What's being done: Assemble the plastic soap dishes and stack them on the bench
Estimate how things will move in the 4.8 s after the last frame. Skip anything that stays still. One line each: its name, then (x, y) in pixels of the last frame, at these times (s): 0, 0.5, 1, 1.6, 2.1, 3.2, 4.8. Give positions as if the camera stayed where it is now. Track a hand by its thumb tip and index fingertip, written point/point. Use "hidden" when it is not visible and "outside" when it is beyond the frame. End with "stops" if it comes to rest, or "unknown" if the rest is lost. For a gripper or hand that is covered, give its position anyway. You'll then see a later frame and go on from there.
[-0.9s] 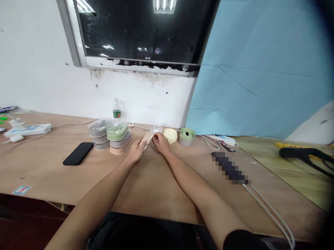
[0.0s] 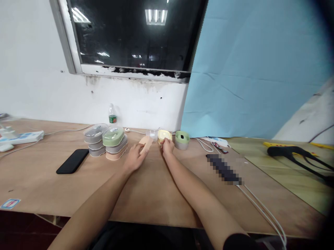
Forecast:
peach soap dish shell: (146, 144) (139, 141) (142, 134) (186, 131) (183, 135) stops
green soap dish shell: (113, 137) (113, 137) (113, 137) (116, 135) (117, 135) (122, 135) (145, 159)
clear plastic lid: (113, 133) (113, 133) (113, 133) (116, 132) (118, 132) (122, 132) (145, 137)
cream soap dish base: (158, 140) (164, 137) stops
left hand: (147, 150)/(146, 147) (140, 145)/(141, 143) (140, 146)/(140, 137) (123, 137)/(115, 130) (124, 139)/(117, 133) (127, 139)/(121, 132) (139, 144)/(142, 139)

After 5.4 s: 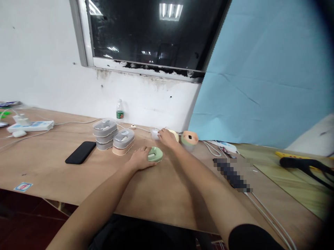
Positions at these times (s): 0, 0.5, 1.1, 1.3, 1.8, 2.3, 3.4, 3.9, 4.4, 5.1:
green soap dish shell: (154, 154) (154, 154) (155, 147) (155, 145) (149, 137) (155, 140) (157, 143) (164, 137) (199, 126) (193, 135)
cream soap dish base: (156, 161) (156, 161) (159, 153) (159, 150) (166, 136) (171, 133) (173, 134) stops
left hand: (156, 164)/(152, 148) (156, 164)/(152, 149) (157, 155)/(151, 144) (156, 151)/(149, 143) (148, 143)/(145, 137) (153, 147)/(150, 139) (154, 149)/(152, 141) (151, 148)/(148, 136) (150, 146)/(149, 137) (153, 148)/(151, 140)
right hand: (159, 134)/(159, 134) (160, 134)/(158, 134) (164, 139)/(161, 135) (166, 145)/(162, 139) (172, 141)/(171, 142) (175, 138)/(173, 141) (170, 141)/(170, 135) (173, 139)/(169, 141) (192, 134)/(189, 134) (189, 135)/(185, 140)

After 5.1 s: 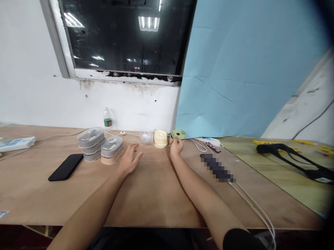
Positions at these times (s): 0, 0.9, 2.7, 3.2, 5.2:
grey soap dish shell: (112, 147) (115, 144) (138, 161) (143, 158) (138, 143)
clear plastic lid: (112, 143) (115, 141) (132, 133) (144, 136) (146, 136)
cream soap dish base: hidden hidden (139, 167) (144, 164) (161, 137)
left hand: (141, 153)/(139, 145) (122, 149)/(119, 142) (134, 145)/(133, 137) (146, 160)/(141, 152) (138, 149)/(136, 145)
right hand: (176, 135)/(173, 140) (154, 146)/(156, 151) (138, 149)/(133, 144) (147, 135)/(145, 136) (164, 143)/(166, 145)

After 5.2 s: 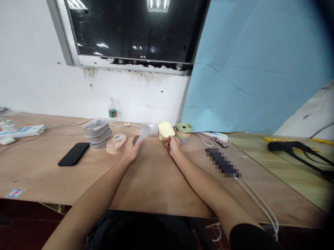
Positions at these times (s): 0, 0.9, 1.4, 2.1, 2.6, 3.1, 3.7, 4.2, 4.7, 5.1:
grey soap dish shell: (142, 135) (147, 138) (148, 139) (150, 142) (148, 141) (148, 140) (163, 121) (188, 119) (185, 124) (183, 125)
peach soap dish shell: (116, 143) (116, 143) (116, 143) (116, 143) (116, 143) (116, 143) (113, 146) (113, 145) (114, 145) (128, 143)
clear plastic lid: (117, 140) (117, 140) (117, 140) (117, 140) (117, 140) (117, 140) hidden hidden hidden (129, 138)
left hand: (142, 140)/(140, 136) (147, 144)/(144, 138) (147, 145)/(146, 139) (150, 149)/(147, 141) (150, 148)/(146, 141) (148, 146)/(143, 138) (136, 139)/(132, 134) (134, 142)/(128, 138) (134, 143)/(127, 139) (140, 145)/(137, 138)
right hand: (169, 136)/(170, 138) (167, 136)/(169, 131) (170, 133)/(170, 132) (166, 130)/(167, 130) (166, 134)/(168, 129) (158, 141)/(156, 132) (170, 130)/(177, 123) (190, 124)/(203, 122) (189, 122)/(199, 122) (179, 127)/(184, 122)

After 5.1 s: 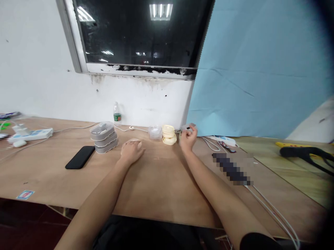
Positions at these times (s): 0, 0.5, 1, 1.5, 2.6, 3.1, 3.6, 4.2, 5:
peach soap dish shell: (133, 147) (143, 154) (140, 155) (145, 153) (142, 138) (147, 143) (148, 142) (164, 154) (186, 153)
clear plastic lid: (134, 142) (144, 146) (135, 134) (152, 132) hidden (155, 131) stops
cream soap dish base: hidden hidden (140, 162) (149, 159) (161, 133) (164, 132) (168, 130) stops
left hand: (144, 149)/(141, 142) (147, 149)/(142, 140) (133, 137)/(140, 137) (151, 159)/(144, 148) (146, 142)/(139, 136) (151, 149)/(145, 138) (150, 147)/(145, 138) (145, 145)/(143, 138) (109, 134)/(90, 130)
right hand: (184, 131)/(189, 126) (155, 148)/(153, 143) (144, 149)/(140, 148) (154, 128)/(153, 129) (167, 138)/(166, 141) unknown

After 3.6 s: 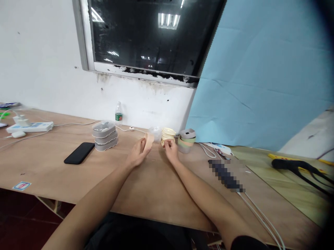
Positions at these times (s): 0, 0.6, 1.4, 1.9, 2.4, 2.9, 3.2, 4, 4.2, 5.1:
peach soap dish shell: (149, 143) (163, 156) (185, 157) (189, 157) stops
grey soap dish shell: (104, 129) (104, 129) (105, 129) (145, 139) (156, 158) (156, 161) (156, 162) (156, 162) (156, 161) (154, 152)
clear plastic lid: (104, 126) (104, 126) (105, 126) (145, 135) (157, 155) (157, 153) (157, 152) (142, 132) (152, 126) (156, 133)
cream soap dish base: hidden hidden hidden (146, 147) (156, 167) (156, 168) (156, 169) (156, 169) (156, 169) (155, 162)
left hand: (150, 148)/(146, 139) (145, 145)/(143, 139) (110, 132)/(93, 127) (143, 145)/(135, 132) (152, 162)/(150, 148) (152, 159)/(151, 146) (152, 155)/(151, 147) (142, 140)/(144, 140) (154, 160)/(152, 146) (153, 160)/(148, 143)
right hand: (165, 141)/(164, 141) (172, 148)/(169, 149) (195, 149)/(195, 150) (172, 154)/(172, 147) (163, 164)/(162, 151) (165, 161)/(167, 147) (168, 156)/(168, 147) (145, 139)/(141, 136) (153, 129)/(151, 128) (160, 160)/(160, 148)

